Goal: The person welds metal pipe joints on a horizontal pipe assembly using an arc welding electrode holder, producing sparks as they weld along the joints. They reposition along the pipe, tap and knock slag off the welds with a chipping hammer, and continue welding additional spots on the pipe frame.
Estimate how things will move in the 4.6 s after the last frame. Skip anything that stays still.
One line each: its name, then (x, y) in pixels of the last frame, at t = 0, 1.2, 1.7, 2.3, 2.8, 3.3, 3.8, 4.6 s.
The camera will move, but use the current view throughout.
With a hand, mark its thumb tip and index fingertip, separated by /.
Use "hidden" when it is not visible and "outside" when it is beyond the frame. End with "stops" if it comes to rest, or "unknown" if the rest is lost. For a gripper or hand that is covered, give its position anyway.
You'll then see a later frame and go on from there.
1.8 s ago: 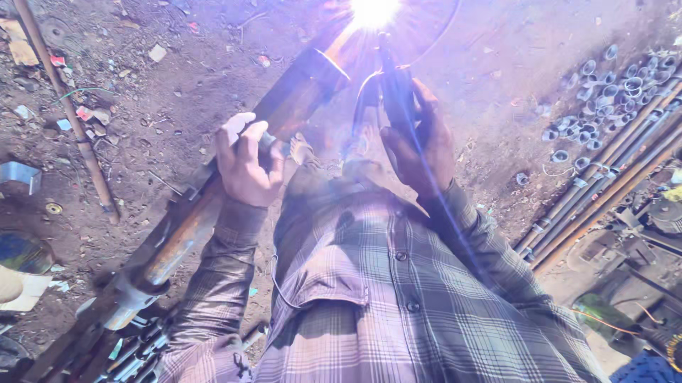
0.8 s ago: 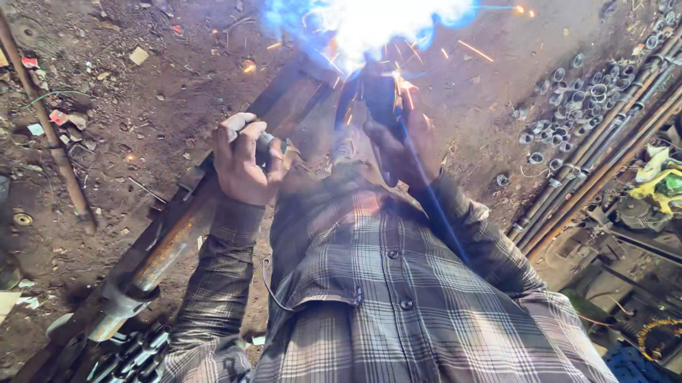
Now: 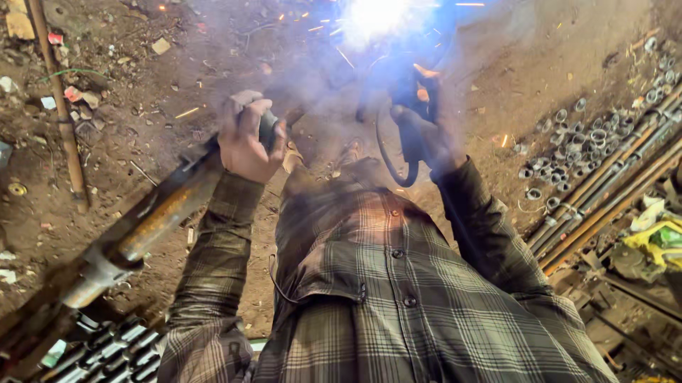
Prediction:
welding electrode holder: (410, 101) (427, 128) (396, 187) (316, 206) (285, 202) (274, 203) (274, 206) (301, 165)
short welding electrode: hidden (392, 80) (361, 142) (272, 174) (248, 167) hidden hidden (251, 129)
small metal piece: (269, 128) (293, 57) hidden hidden hidden hidden hidden hidden
left hand: (277, 123)/(266, 102) (309, 82)/(275, 46) unknown
right hand: (398, 113)/(413, 70) (435, 146)/(426, 117) (395, 208)/(394, 177) (322, 224)/(317, 193) (286, 222)/(286, 191) (278, 227)/(274, 199) (276, 225)/(271, 199) (309, 189)/(304, 152)

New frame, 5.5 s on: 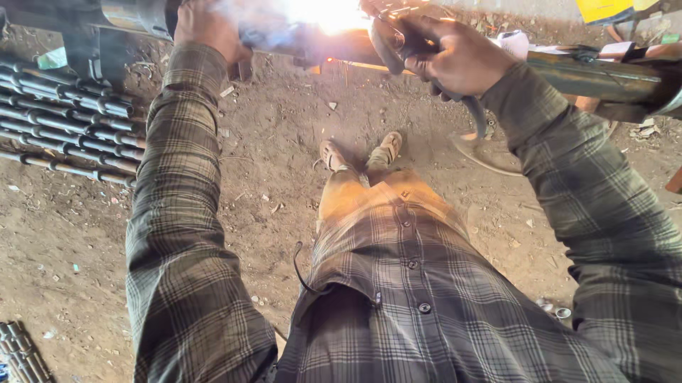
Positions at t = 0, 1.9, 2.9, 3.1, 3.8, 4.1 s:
welding electrode holder: (405, 38) (378, 81) (383, 70) (555, 182) (651, 272) (665, 236)
right hand: (407, 64)/(401, 17) (375, 108)/(397, 59) (374, 101)/(416, 57) (545, 187)/(565, 173) (643, 273)/(645, 260) (640, 248)/(649, 227)

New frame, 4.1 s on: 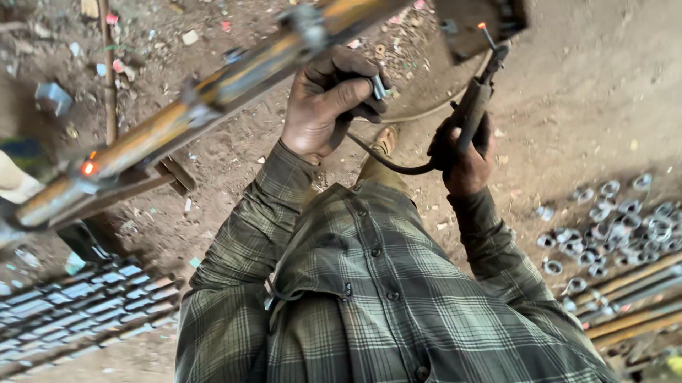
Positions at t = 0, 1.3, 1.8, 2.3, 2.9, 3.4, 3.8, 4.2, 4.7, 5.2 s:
welding electrode holder: (470, 109) (221, 205) (188, 210) (133, 197) (110, 204) (113, 210) (109, 225) (114, 239) (135, 224) (142, 229)
short welding electrode: (488, 37) (197, 148) (138, 164) (94, 177) hidden hidden hidden hidden hidden hidden
small metal piece: (377, 87) hidden hidden (23, 209) (113, 251) (110, 255) (107, 259) (104, 262) hidden hidden
left hand: (362, 86)/(366, 73) (115, 160)/(105, 154) unknown
right hand: (456, 133)/(461, 108) (215, 220)/(223, 188) (188, 233)/(189, 188) (153, 219)/(128, 182) (127, 217)/(94, 185) (130, 223)/(96, 189) (127, 239)/(90, 205) (137, 250)/(89, 224) (162, 240)/(121, 213) (157, 240)/(124, 211)

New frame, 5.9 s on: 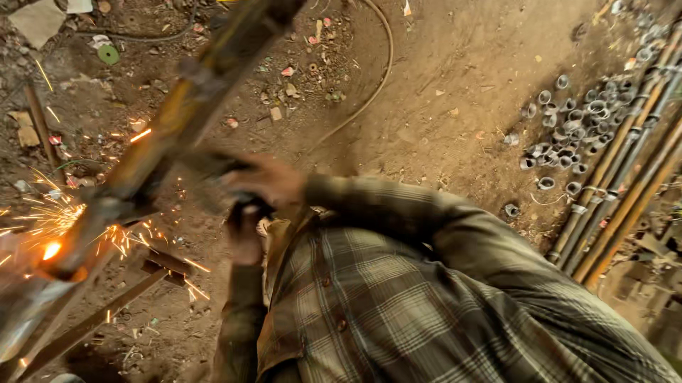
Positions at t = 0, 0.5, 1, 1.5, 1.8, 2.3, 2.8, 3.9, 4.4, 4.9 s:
welding electrode holder: (218, 165) (414, 74) (498, 77) (525, 74) (528, 57) (553, 54) (526, 63) (339, 133) (402, 113) (466, 162)
long welding electrode: hidden hidden hidden hidden outside (489, 90) (440, 146) (264, 166) (337, 123) (417, 137)
left hand: (250, 206)/(261, 201) (389, 172)/(379, 150) (461, 22)/(458, 27) outside (514, 29)/(497, 22) (543, 44)/(537, 42) (517, 48)/(509, 47) (62, 382)/(50, 376) unknown
right hand: (227, 185)/(214, 149) (403, 76)/(408, 70) (502, 73)/(493, 74) (527, 69)/(519, 75) (535, 57)/(522, 54) (592, 74)/(538, 54) (573, 73)/(496, 55) (346, 150)/(321, 124) (397, 142)/(397, 98) (450, 184)/(478, 149)

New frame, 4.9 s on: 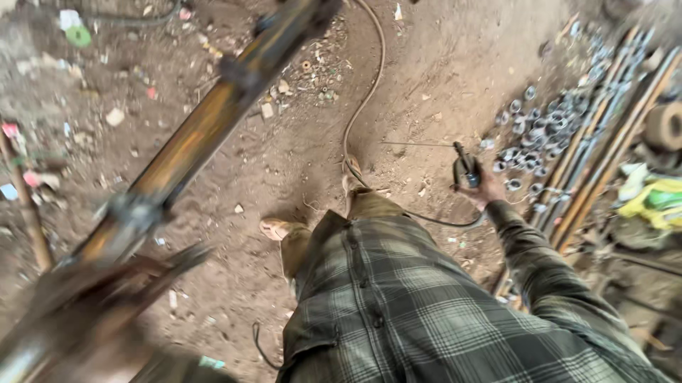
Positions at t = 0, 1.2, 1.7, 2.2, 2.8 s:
welding electrode holder: (466, 169) (465, 159) (462, 156) (460, 160) (432, 189)
red-handled pliers: (149, 279) hidden hidden hidden (313, 121)
left hand: (117, 275)/(65, 257) outside outside outside (324, 140)/(304, 97)
right hand: (452, 190)/(476, 157) (456, 167)/(470, 154) (455, 166)/(467, 153) (452, 171)/(466, 158) (432, 191)/(430, 185)

